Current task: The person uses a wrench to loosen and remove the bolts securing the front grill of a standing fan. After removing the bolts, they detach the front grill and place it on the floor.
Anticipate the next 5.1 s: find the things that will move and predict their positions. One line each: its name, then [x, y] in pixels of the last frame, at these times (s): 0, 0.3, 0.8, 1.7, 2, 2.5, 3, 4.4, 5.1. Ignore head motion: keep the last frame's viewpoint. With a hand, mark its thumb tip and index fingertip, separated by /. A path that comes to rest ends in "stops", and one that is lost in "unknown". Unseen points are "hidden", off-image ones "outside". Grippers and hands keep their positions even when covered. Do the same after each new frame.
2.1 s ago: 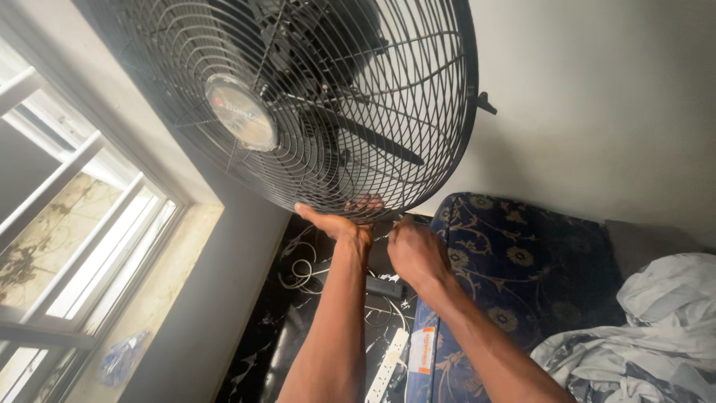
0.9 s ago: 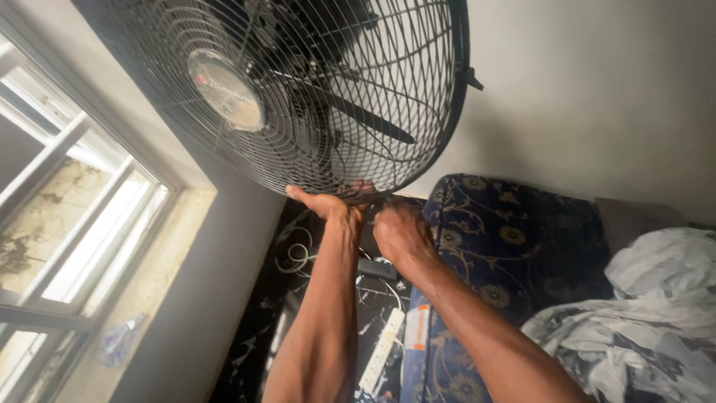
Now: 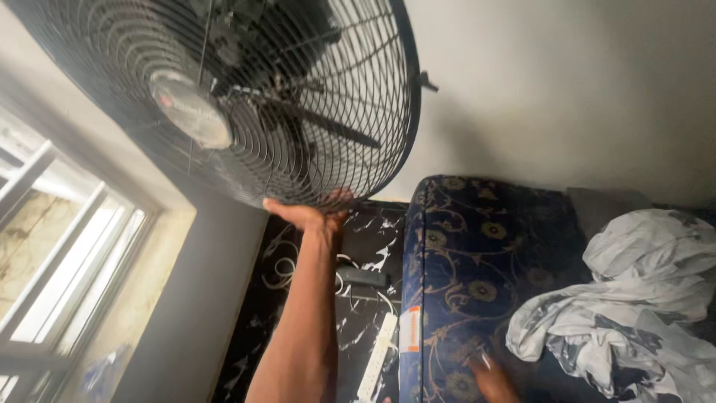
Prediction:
round wire front fan grill: [201, 107] [219, 106] [226, 112] [237, 119] [239, 116] [234, 116] [236, 117] [285, 117] [316, 119]
small metal wrench: [487, 360] [374, 236] [356, 236] [368, 236] [362, 233] [362, 235] [387, 238] [430, 152] [471, 129]
black standing fan: [263, 56] [263, 56] [263, 56] [263, 56] [263, 56] [263, 56] [263, 56] [257, 64] [278, 75]
left hand: [265, 205]/[318, 196] [276, 202]/[330, 190] [275, 202]/[322, 187] [286, 206]/[322, 198] [284, 200]/[317, 192] [279, 201]/[317, 186] [254, 222]/[275, 223] outside outside
right hand: [450, 337]/[454, 348] [390, 205]/[371, 214] [378, 199]/[367, 204] [390, 217]/[368, 223] [383, 207]/[367, 213] [372, 208]/[366, 213] [393, 214]/[392, 217] [391, 136]/[458, 114] [434, 120]/[470, 98]

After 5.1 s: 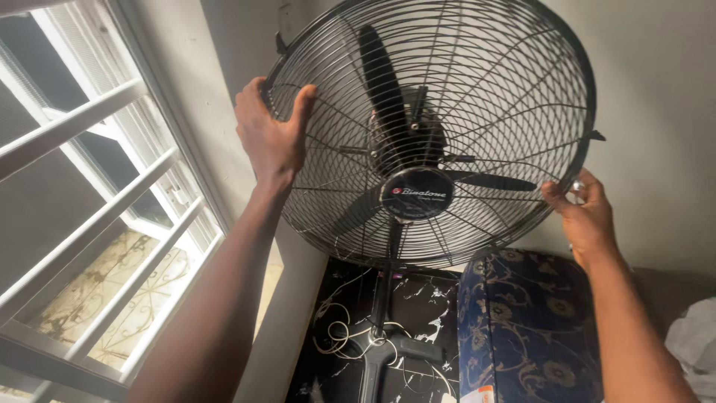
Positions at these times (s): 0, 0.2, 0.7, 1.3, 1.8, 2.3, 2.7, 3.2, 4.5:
round wire front fan grill: [417, 181] [413, 180] [417, 182] [413, 197] [403, 282] [398, 375] [395, 401] outside [362, 399]
small metal wrench: [575, 197] [576, 208] [586, 213] [601, 222] [559, 265] [562, 338] outside outside outside
black standing fan: [408, 146] [409, 143] [394, 152] stops
left hand: [313, 90]/[263, 81] [291, 119]/[246, 102] [263, 125]/[258, 143] [184, 133]/[226, 160] [223, 261]/[237, 272] [213, 399]/[213, 396] outside outside outside
right hand: [542, 188]/[569, 171] [542, 186]/[568, 170] [556, 186]/[579, 169] [643, 164]/[605, 154] [589, 231]/[558, 238] [591, 311]/[573, 323] [595, 371]/[543, 363] outside/[526, 375] [503, 397]/[485, 372]

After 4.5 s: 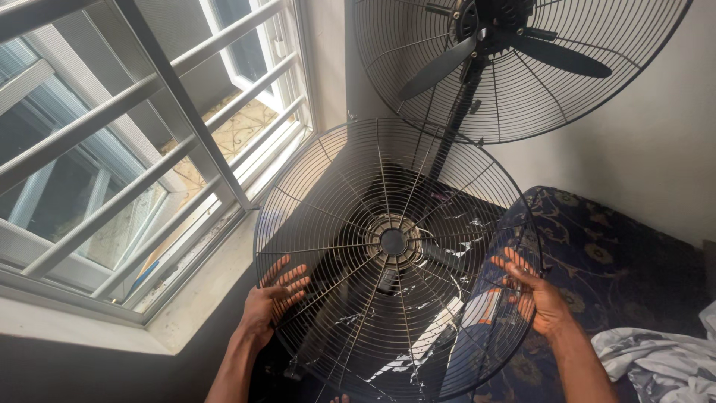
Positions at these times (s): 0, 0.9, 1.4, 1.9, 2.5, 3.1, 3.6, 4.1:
round wire front fan grill: [394, 245] [402, 254] [402, 283] [397, 261] [384, 283] [368, 337] [361, 356] [358, 356]
small metal wrench: [518, 291] [525, 306] [527, 329] [521, 305] [494, 285] [468, 302] [448, 302] [446, 316]
left hand: [284, 292]/[286, 260] [297, 287]/[297, 264] [297, 300]/[296, 285] [289, 292]/[288, 277] [275, 349]/[289, 351] outside outside outside
right hand: [512, 268]/[504, 254] [519, 280]/[512, 267] [523, 302]/[511, 296] [509, 285]/[498, 267] [479, 273]/[469, 254] [450, 293]/[438, 280] [426, 293]/[415, 286] [426, 307]/[415, 296]

